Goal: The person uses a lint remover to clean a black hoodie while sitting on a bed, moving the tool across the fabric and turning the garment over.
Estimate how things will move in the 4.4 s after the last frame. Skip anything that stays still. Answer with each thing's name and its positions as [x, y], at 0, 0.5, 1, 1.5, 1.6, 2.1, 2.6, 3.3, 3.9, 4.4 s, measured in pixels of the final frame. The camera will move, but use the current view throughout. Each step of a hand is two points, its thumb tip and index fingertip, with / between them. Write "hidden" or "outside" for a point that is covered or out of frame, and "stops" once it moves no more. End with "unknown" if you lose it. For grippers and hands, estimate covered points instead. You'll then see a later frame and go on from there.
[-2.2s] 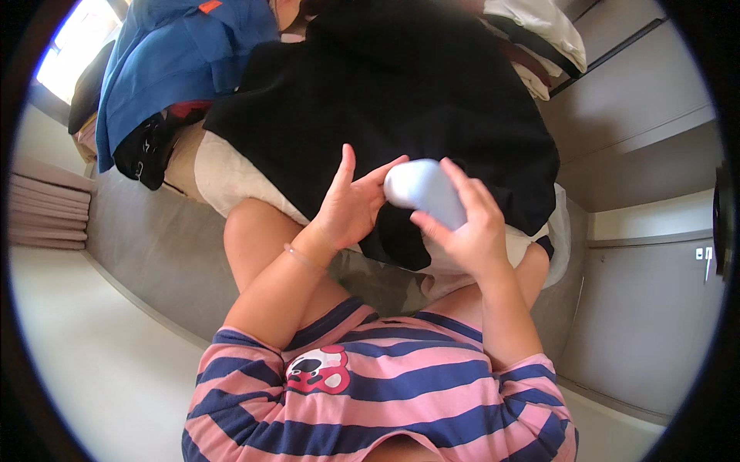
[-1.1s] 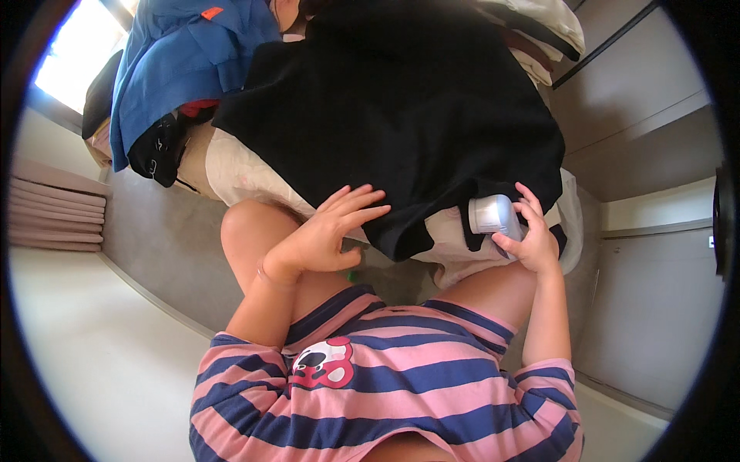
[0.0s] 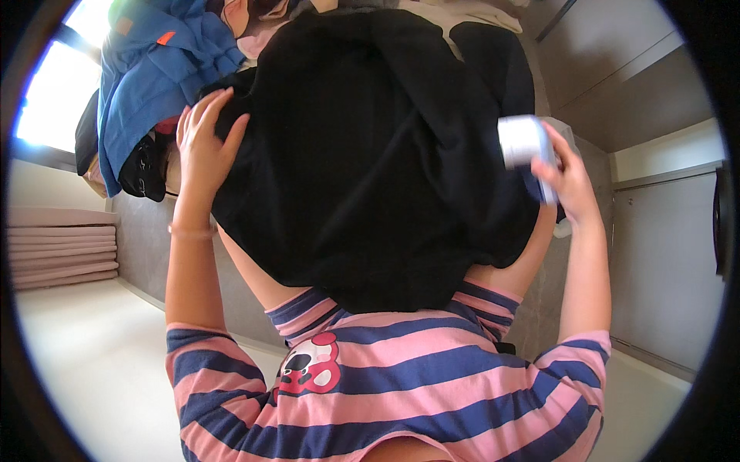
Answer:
light blue lint remover: [531, 148] [548, 112] [547, 120] [429, 150] [418, 199] [494, 178] [511, 138] [480, 103] [494, 96] [501, 99]
black hoodie: [370, 162] [371, 162] [371, 161] [357, 154] [356, 156] [354, 151] [344, 146] [337, 157] stops
left hand: [243, 115]/[232, 90] [221, 112]/[212, 113] [349, 188]/[359, 139] [415, 295]/[419, 264] [409, 284]/[413, 266] [419, 218]/[437, 200] [437, 253]/[440, 242] [444, 247]/[441, 239] [422, 205]/[416, 156] [422, 214]/[420, 204]
right hand: [534, 166]/[533, 141] [543, 110]/[543, 122] [535, 133]/[550, 124] [432, 174]/[443, 125] [426, 216]/[425, 163] [490, 201]/[506, 153] [499, 162]/[522, 119] [471, 125]/[485, 86] [486, 114]/[502, 77] [492, 118]/[510, 82]

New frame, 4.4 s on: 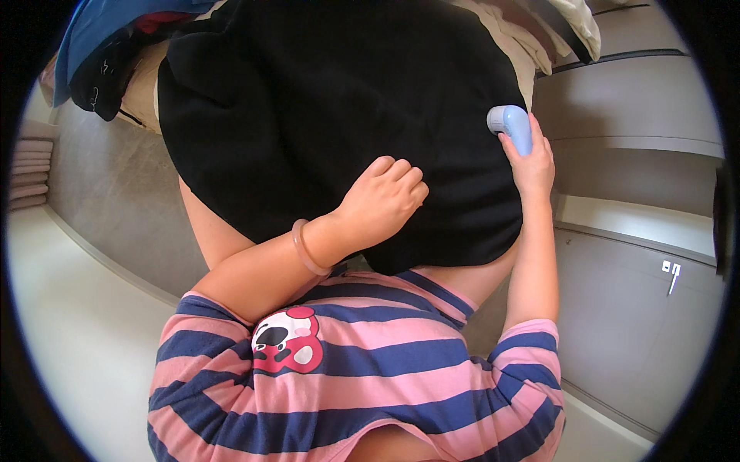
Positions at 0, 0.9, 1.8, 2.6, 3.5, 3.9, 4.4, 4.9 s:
light blue lint remover: [513, 125] [465, 118] outside [401, 72] [495, 120] [493, 119] [381, 119] [407, 89]
black hoodie: [345, 125] [341, 129] [335, 125] [336, 124] [339, 108] [358, 132] [347, 141] [363, 137]
left hand: [410, 208]/[412, 198] [420, 227]/[422, 214] [431, 230]/[442, 210] [428, 233]/[441, 211] [261, 39]/[246, 10] [353, 131]/[365, 104] [338, 152]/[344, 134] [339, 151]/[335, 142]
right hand: [499, 137]/[527, 113] [448, 139]/[476, 100] [341, 9]/outside [398, 93]/[412, 44] [485, 135]/[518, 112] [482, 133]/[516, 112] [392, 137]/[415, 77] [395, 122]/[421, 68]

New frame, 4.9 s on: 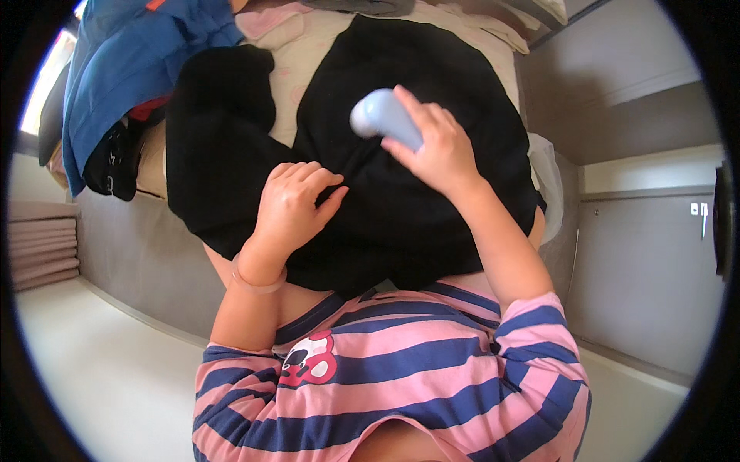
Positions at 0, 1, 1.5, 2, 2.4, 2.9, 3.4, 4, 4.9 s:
light blue lint remover: [387, 118] [368, 158] [498, 140] [551, 217] [548, 220] [548, 218] [492, 201] [493, 195] [488, 210]
black hoodie: [358, 173] [345, 176] [362, 167] [425, 160] [430, 156] [412, 152] [390, 151] [375, 156] [377, 161]
left hand: [340, 191]/[333, 184] [340, 182]/[329, 186] [247, 128]/[244, 124] [430, 200]/[447, 161] [410, 161]/[420, 153] [389, 177]/[401, 157] [392, 189]/[399, 148] [392, 176]/[396, 138] [392, 173]/[398, 135]
right hand: [386, 151]/[393, 94] [376, 178]/[380, 117] [495, 156]/[503, 130] [560, 222]/[545, 207] [553, 233]/[538, 214] [554, 230]/[538, 208] [486, 223]/[513, 182] [489, 216]/[513, 173] [480, 240]/[497, 198]

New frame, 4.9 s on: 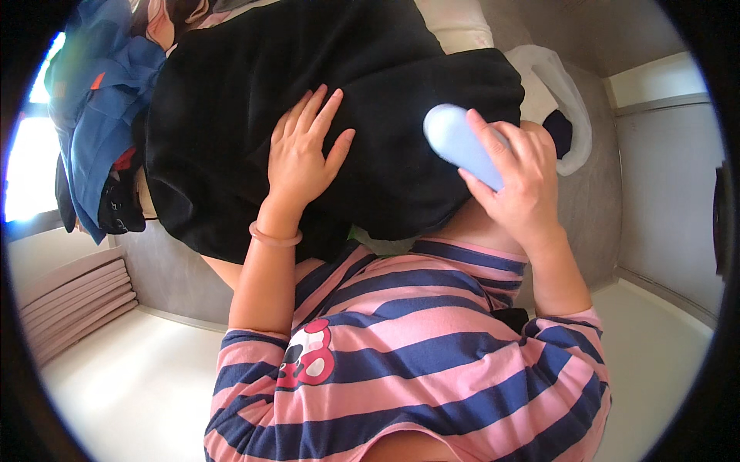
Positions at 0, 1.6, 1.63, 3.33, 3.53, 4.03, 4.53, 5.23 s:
light blue lint remover: [464, 143] [495, 174] [490, 180] [478, 149] [481, 150] [530, 128] [532, 172] [480, 160]
black hoodie: [324, 125] [334, 128] [333, 129] [328, 137] [329, 137] [332, 133] [337, 135] [336, 138]
left hand: [346, 131]/[337, 91] [346, 132]/[337, 93] [346, 132]/[336, 94] [348, 129]/[339, 90] [350, 129]/[341, 89] [344, 128]/[338, 91] [434, 184]/[438, 174] [407, 146]/[405, 139]
right hand: [469, 181]/[463, 126] [505, 195]/[514, 144] [505, 196]/[512, 145] [487, 169]/[491, 115] [487, 176]/[495, 118] [525, 153]/[544, 104] [528, 195]/[555, 151] [491, 179]/[510, 132]

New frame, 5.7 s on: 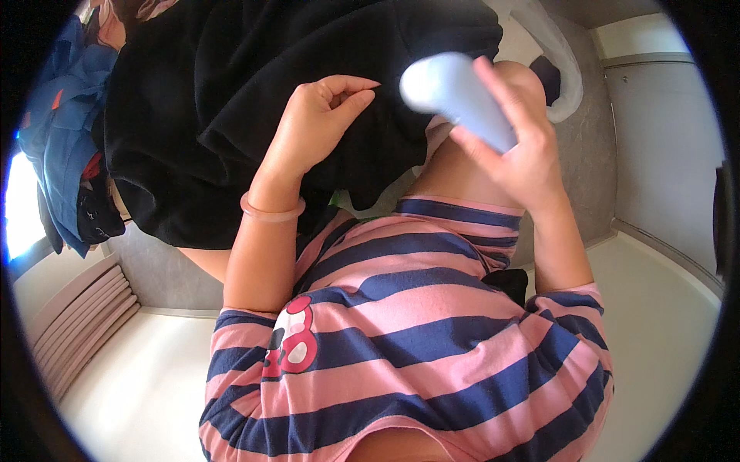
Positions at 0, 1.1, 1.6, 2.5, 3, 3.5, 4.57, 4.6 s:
light blue lint remover: [458, 97] [450, 118] [465, 92] [474, 132] [450, 111] [465, 46] [312, 8] [316, 7]
black hoodie: [289, 102] [286, 100] [288, 100] [289, 99] [285, 94] [287, 91] [267, 89] [267, 89]
left hand: [369, 97]/[371, 89] [369, 96]/[371, 87] [371, 97]/[373, 88] [401, 147]/[406, 139] [424, 184]/[427, 176] [443, 201]/[447, 191] [365, 95]/[346, 70] [366, 92]/[348, 73]
right hand: [468, 125]/[485, 63] [463, 133]/[471, 75] [469, 120]/[479, 64] [493, 145]/[497, 87] [466, 140]/[463, 75] [466, 83]/[467, 18] outside/[306, 12] outside/[305, 12]

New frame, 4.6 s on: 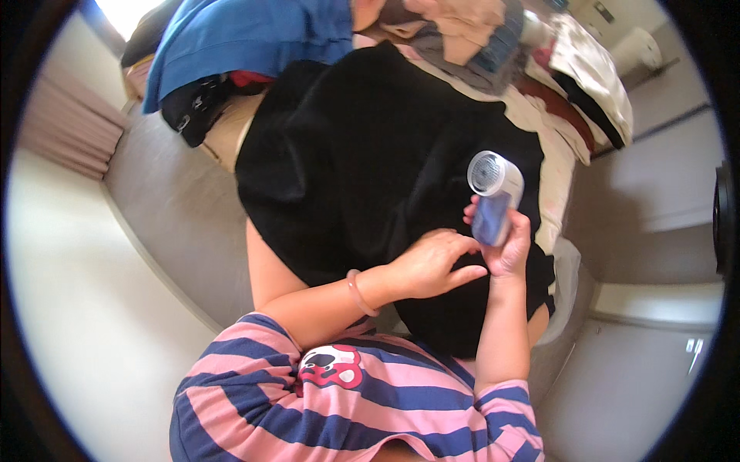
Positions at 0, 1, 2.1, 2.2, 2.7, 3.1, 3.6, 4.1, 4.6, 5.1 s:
light blue lint remover: [495, 196] [466, 206] [336, 44] [346, 47] [359, 29] [373, 30] stops
black hoodie: [395, 187] [395, 187] [395, 187] [395, 187] [395, 187] [395, 187] [395, 187] [406, 192] [410, 218] [409, 216]
left hand: [479, 274]/[476, 252] [482, 233]/[463, 196] [332, 72]/[306, 40] [344, 71]/[321, 39] [357, 33]/[339, 14] [327, 79]/[321, 55] [270, 277]/[271, 245] [272, 236]/[303, 227] [244, 258]/[256, 245] [266, 284]/[294, 272]
right hand: [517, 202]/[485, 190] [494, 223]/[473, 207] [469, 205]/[485, 185] [468, 204]/[484, 184] [471, 205]/[486, 187] [472, 197]/[485, 183] [459, 322]/[461, 298] [498, 327]/[501, 323] [525, 350]/[527, 345] [479, 347]/[479, 330]

